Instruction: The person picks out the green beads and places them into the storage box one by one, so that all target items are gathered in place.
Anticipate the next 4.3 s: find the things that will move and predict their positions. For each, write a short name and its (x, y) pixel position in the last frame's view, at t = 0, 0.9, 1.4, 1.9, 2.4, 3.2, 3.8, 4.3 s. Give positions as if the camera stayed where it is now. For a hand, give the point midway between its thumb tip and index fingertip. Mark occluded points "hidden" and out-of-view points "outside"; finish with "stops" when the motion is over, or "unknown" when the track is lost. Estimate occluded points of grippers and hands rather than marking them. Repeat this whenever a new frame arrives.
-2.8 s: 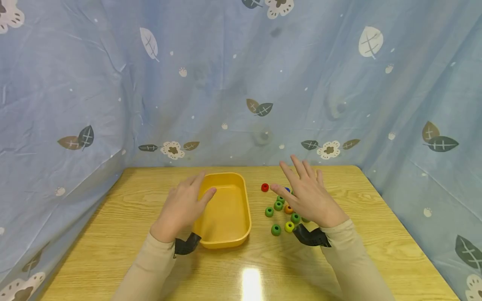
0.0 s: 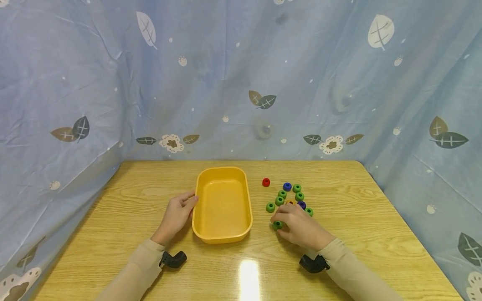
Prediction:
green bead: (277, 225) (274, 219) (259, 199) (234, 186) (219, 183) (211, 189) stops
right hand: (275, 230) (272, 222) (256, 203) (231, 190) (214, 185) (207, 191) stops

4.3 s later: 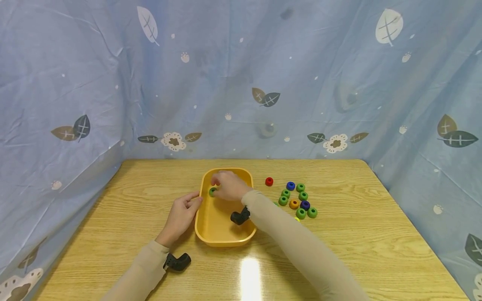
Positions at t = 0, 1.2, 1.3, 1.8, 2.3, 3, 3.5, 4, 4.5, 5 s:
right hand: (212, 190) (229, 189) (233, 189) (254, 191) (278, 186) (299, 183) stops

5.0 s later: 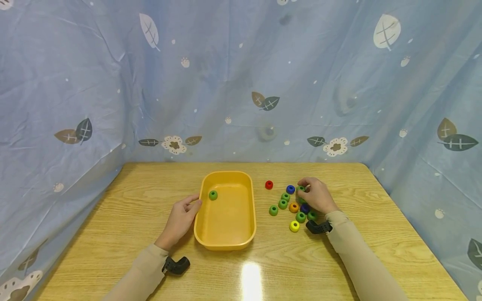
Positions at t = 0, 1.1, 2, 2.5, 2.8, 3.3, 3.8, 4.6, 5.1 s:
green bead: (300, 190) (278, 186) (251, 187) (240, 186) (233, 186) (226, 187) (222, 191) stops
right hand: (300, 189) (276, 187) (249, 189) (237, 189) (230, 188) (224, 188) (219, 193) stops

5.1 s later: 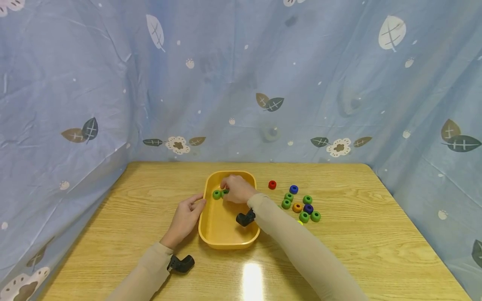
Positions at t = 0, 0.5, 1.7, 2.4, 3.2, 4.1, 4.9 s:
right hand: (222, 194) (225, 190) (263, 194) (289, 199) (311, 195) stops

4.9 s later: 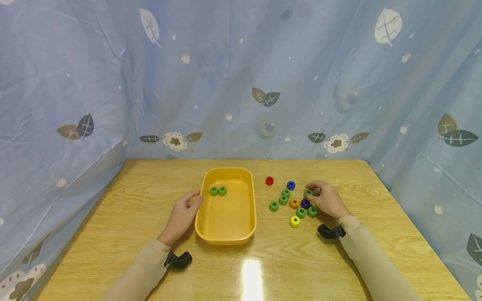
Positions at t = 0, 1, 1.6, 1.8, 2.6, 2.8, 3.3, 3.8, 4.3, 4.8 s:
green bead: (308, 193) (308, 193) (303, 189) (302, 188) (290, 190) (286, 191) (263, 186) (244, 185) (231, 183) (221, 184)
right hand: (307, 192) (307, 192) (304, 189) (302, 188) (288, 191) (284, 191) (261, 188) (241, 187) (228, 185) (218, 186)

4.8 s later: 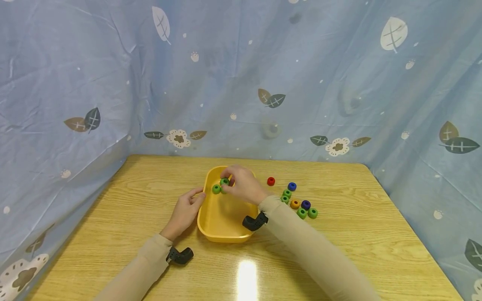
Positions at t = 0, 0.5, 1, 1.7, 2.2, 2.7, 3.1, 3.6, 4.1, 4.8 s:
green bead: (224, 182) (219, 187) (216, 191) (215, 194) stops
right hand: (222, 184) (215, 190) (212, 193) (212, 195) (214, 190) (223, 190) (234, 194) (247, 197) (264, 199) (294, 203)

